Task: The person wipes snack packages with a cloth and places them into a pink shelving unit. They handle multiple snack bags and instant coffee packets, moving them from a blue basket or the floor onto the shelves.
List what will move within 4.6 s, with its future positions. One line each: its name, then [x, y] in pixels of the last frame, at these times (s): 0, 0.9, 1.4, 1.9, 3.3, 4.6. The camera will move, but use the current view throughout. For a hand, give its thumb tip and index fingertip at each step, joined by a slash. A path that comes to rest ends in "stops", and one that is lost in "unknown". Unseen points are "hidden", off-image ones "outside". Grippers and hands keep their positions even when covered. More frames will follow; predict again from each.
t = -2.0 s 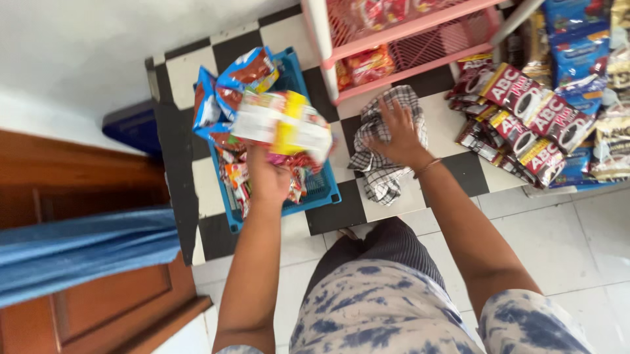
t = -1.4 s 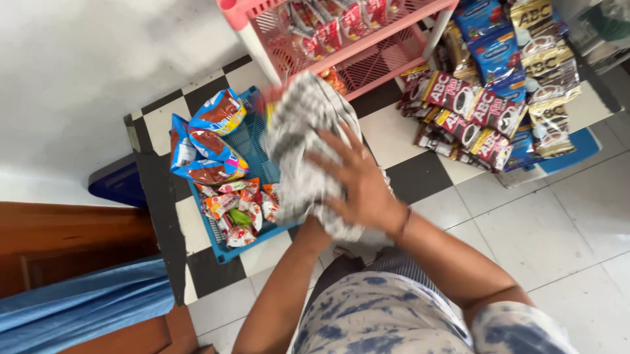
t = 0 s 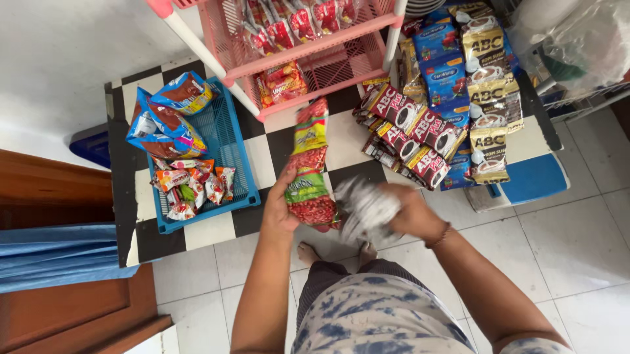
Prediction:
black-and-white checkered cloth: [366, 209] [347, 201] [349, 169] [329, 145] [303, 84] [303, 84]
bunch of red snack packets with colorful labels: [310, 169] [292, 199] [331, 218] [256, 190] [229, 109] [274, 71]
left hand: [293, 168]/[304, 154] [253, 180]/[248, 165] [305, 191]/[325, 181] [243, 174]/[259, 163] [250, 128]/[250, 107] [270, 76]/[274, 59]
right hand: [382, 221]/[373, 193] [340, 243]/[333, 203] [338, 194]/[337, 169] [337, 180]/[334, 146] [275, 178]/[296, 113] [311, 140]/[297, 125]

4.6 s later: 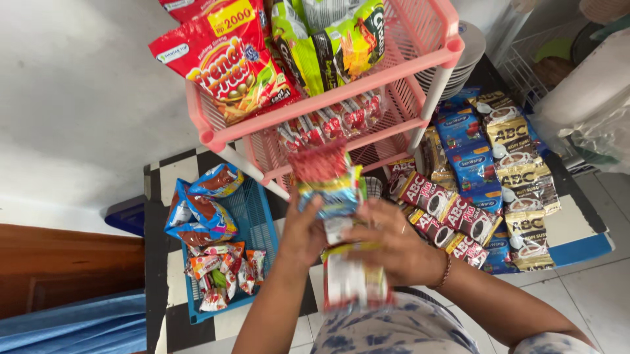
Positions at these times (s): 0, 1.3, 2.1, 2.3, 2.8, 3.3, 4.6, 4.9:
bunch of red snack packets with colorful labels: [337, 216] outside outside outside outside outside hidden hidden
left hand: [320, 198]/[319, 173] outside outside outside [304, 114]/[301, 91] [254, 54]/[236, 19] [184, 295]/[167, 286] [206, 303]/[189, 294]
right hand: [360, 256]/[350, 248] outside [385, 16]/outside outside [319, 100]/[301, 47] [293, 59]/[284, 43] [297, 153]/[294, 119] [220, 243]/[208, 229]

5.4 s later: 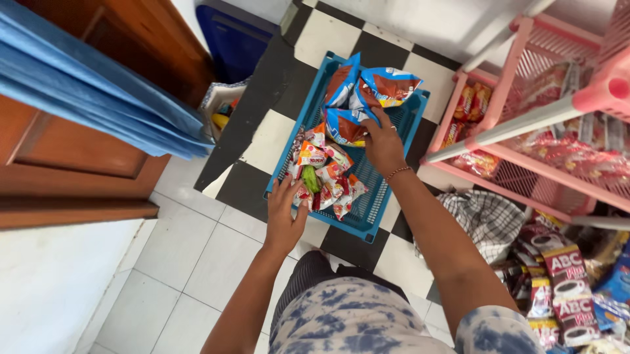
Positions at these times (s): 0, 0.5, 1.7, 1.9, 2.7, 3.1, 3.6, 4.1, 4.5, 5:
black-and-white checkered cloth: [476, 226] [476, 226] [467, 239] [462, 239] [531, 242] [517, 254] [502, 249] [490, 253] stops
red-and-white snack packets: [327, 191] [328, 184] [350, 213] [367, 213] [446, 265] [440, 231] [463, 264] [544, 254] [535, 260] outside
left hand: [305, 203]/[301, 183] [313, 196]/[316, 171] [370, 206]/[375, 183] [381, 199]/[388, 203] [488, 281]/[481, 252] [472, 236]/[472, 221] [506, 264]/[507, 264] [528, 265]/[514, 238] [562, 282]/[556, 255] [610, 308]/[587, 255]
right hand: [365, 135]/[360, 122] [329, 202]/[346, 174] [446, 248]/[465, 231] [477, 247]/[491, 232] [557, 264]/[557, 245] [510, 298]/[536, 274] [508, 261]/[531, 235] [594, 286]/outside [581, 299]/[598, 274] outside

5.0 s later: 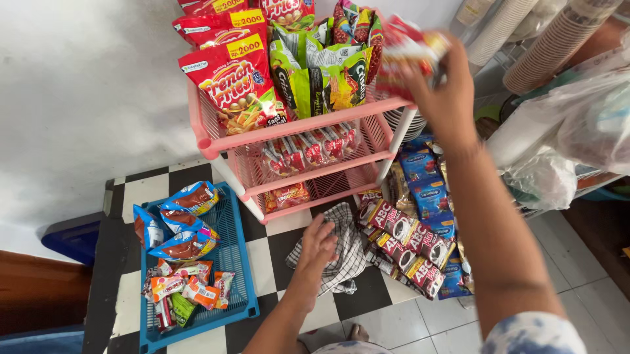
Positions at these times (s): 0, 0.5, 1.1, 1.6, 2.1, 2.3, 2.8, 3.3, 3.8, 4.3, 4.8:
black-and-white checkered cloth: [335, 251] [335, 251] [335, 251] [335, 251] [335, 251] [335, 251] [335, 251] [335, 251] [315, 254] [292, 264] [295, 264]
red-and-white snack packets: [408, 59] [384, 67] [368, 64] [371, 70] hidden hidden hidden hidden hidden hidden hidden
small orange-and-white snack packet: hidden hidden hidden hidden hidden hidden hidden [203, 276] [203, 276] [214, 271] [221, 266]
left hand: [327, 242]/[321, 216] [327, 247]/[333, 231] [346, 242]/[349, 222] [342, 250]/[345, 231] [277, 284]/[277, 267] [257, 294]/[256, 280] [183, 348]/[184, 336] [159, 308]/[148, 297] [214, 283]/[202, 264] [225, 280]/[200, 261] [225, 277]/[209, 253]
right hand: [406, 69]/[431, 40] [376, 71]/[395, 51] [362, 79]/[369, 60] [396, 61]/[399, 47] unknown

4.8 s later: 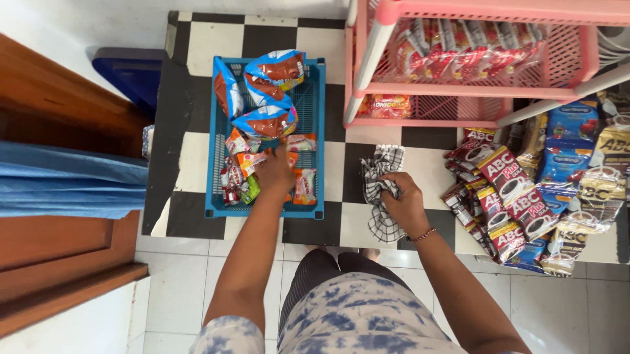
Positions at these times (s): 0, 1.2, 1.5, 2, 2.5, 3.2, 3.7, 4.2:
black-and-white checkered cloth: [384, 191] [378, 205] [400, 203] [418, 201] [418, 201] [398, 206] [398, 196] [404, 209]
small orange-and-white snack packet: [289, 160] [358, 187] [381, 196] [383, 173] [424, 105] [434, 107] stops
small orange-and-white snack packet: [305, 186] [305, 186] [305, 186] [305, 186] [305, 186] [303, 178] [303, 180] [389, 215]
left hand: [291, 173]/[280, 143] [374, 206]/[375, 178] [372, 212]/[368, 173] [385, 189]/[363, 164] [335, 208]/[324, 190] [308, 189]/[290, 181] [313, 190]/[295, 174] [386, 232]/[385, 205]
right hand: [385, 192]/[383, 180] [395, 192]/[392, 167] [409, 183]/[405, 155] [388, 194]/[392, 168] [434, 103]/[437, 103] [404, 216]/[400, 191] [405, 199]/[411, 177] [402, 203]/[398, 181]

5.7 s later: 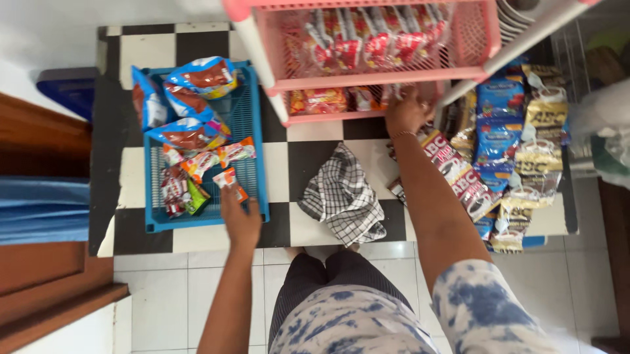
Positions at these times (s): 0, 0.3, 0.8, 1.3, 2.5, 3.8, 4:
black-and-white checkered cloth: [343, 197] [343, 197] [343, 197] [335, 195] [329, 181] [361, 199] [370, 184]
small orange-and-white snack packet: [392, 95] [379, 93] stops
small orange-and-white snack packet: [230, 184] [233, 178] [236, 182] [224, 175] [295, 190] [396, 95] [396, 95]
left hand: [253, 200]/[237, 184] [253, 192]/[237, 176] [241, 187]/[222, 175] [241, 186]/[208, 168] [293, 179]/[305, 172] [240, 179]/[236, 166] [242, 163]/[241, 142]
right hand: [394, 96]/[404, 91] [388, 102]/[394, 96] [339, 201]/[341, 169] [346, 191]/[341, 176] [344, 208]/[327, 192] [354, 143]/[359, 132] [345, 180]/[351, 159]

